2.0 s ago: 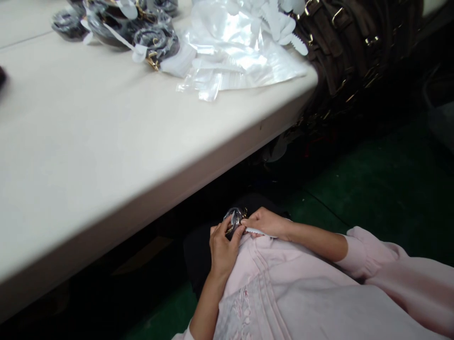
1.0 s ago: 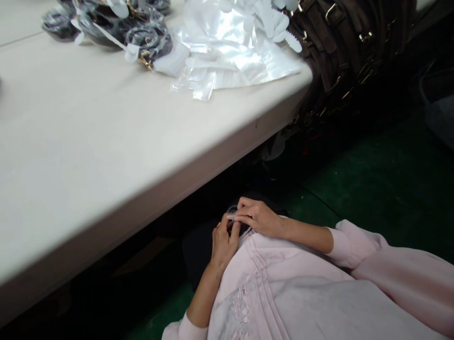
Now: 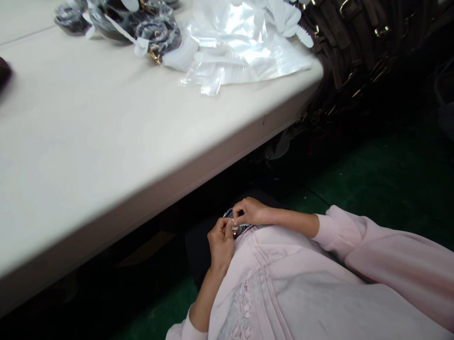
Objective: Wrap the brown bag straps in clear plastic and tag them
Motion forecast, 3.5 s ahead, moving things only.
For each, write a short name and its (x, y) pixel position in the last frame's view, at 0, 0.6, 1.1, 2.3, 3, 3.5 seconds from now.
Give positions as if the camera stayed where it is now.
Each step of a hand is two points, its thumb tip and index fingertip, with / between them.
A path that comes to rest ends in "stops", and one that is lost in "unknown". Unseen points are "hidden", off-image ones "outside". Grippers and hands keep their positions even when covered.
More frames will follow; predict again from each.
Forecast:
coiled strap wrapped in clear plastic: (235, 222) (232, 220) (232, 222) (233, 217) (232, 214) (237, 212)
left hand: (232, 220)/(234, 224) (229, 221)/(234, 223) (227, 220)/(231, 220) (236, 220)/(236, 223) (227, 215)/(224, 223) (236, 217)/(235, 223)
right hand: (234, 224)/(236, 223) (233, 220)/(231, 219) (232, 219)/(232, 222) (241, 224)/(240, 229) (239, 223)/(244, 228) (254, 204)/(251, 204)

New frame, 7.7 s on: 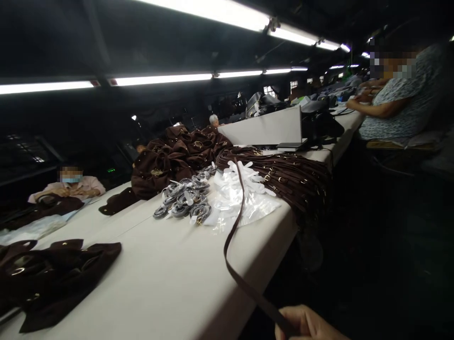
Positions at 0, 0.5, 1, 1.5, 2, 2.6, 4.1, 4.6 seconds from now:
brown strap with gold clasps: hidden (327, 233) outside (228, 334) outside outside outside outside

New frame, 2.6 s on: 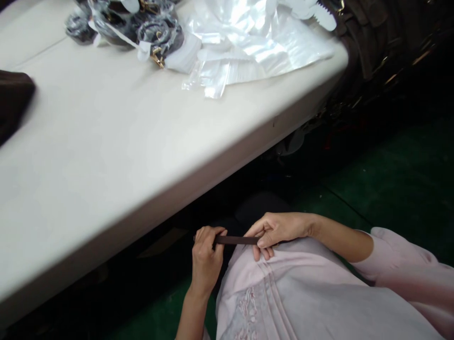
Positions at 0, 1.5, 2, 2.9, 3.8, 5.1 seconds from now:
brown strap with gold clasps: (238, 240) (231, 241) (228, 228) (245, 260) (248, 256) (246, 216)
left hand: (222, 234)/(224, 233) (207, 253)/(206, 246) (203, 239)/(198, 228) (226, 227)/(235, 221) (223, 225)/(226, 216) (238, 235)/(248, 230)
right hand: (260, 249)/(241, 245) (258, 227)/(253, 228) (256, 226)/(251, 225) (232, 197)/(231, 202) (235, 210)/(228, 210) (257, 168)/(255, 172)

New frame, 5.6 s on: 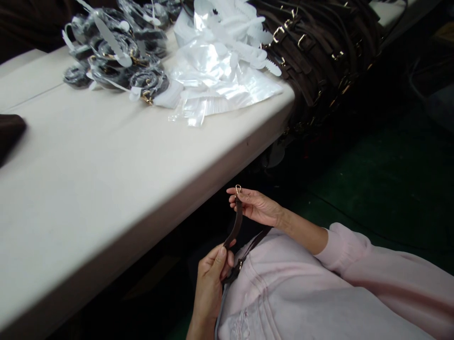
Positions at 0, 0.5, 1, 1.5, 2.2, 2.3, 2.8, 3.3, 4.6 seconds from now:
brown strap with gold clasps: (235, 230) (230, 228) (236, 231) (228, 226) (231, 226) (230, 228) (224, 233) (224, 217) (224, 226)
left hand: (225, 246)/(234, 244) (229, 241)/(236, 249) (231, 244)/(232, 233) (225, 237)/(221, 224) (227, 234)/(228, 228) (232, 231)/(227, 218) (229, 221)/(229, 222) (223, 227)/(223, 224) (217, 239)/(227, 241)
right hand: (238, 195)/(229, 191) (236, 196)/(230, 188) (236, 195)/(232, 194) (237, 197)/(232, 192) (234, 199)/(228, 196) (232, 201)/(224, 201) (226, 214)/(215, 218) (231, 211)/(219, 206) (232, 203)/(227, 202)

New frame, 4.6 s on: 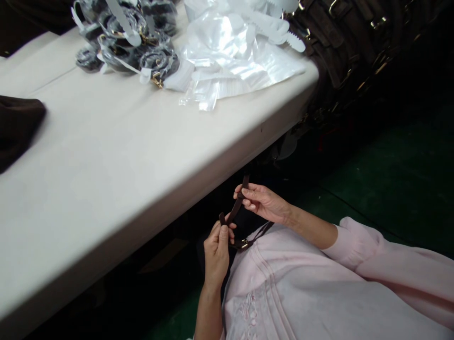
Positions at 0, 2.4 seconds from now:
right hand: (242, 191)/(237, 191) (269, 213)/(260, 211)

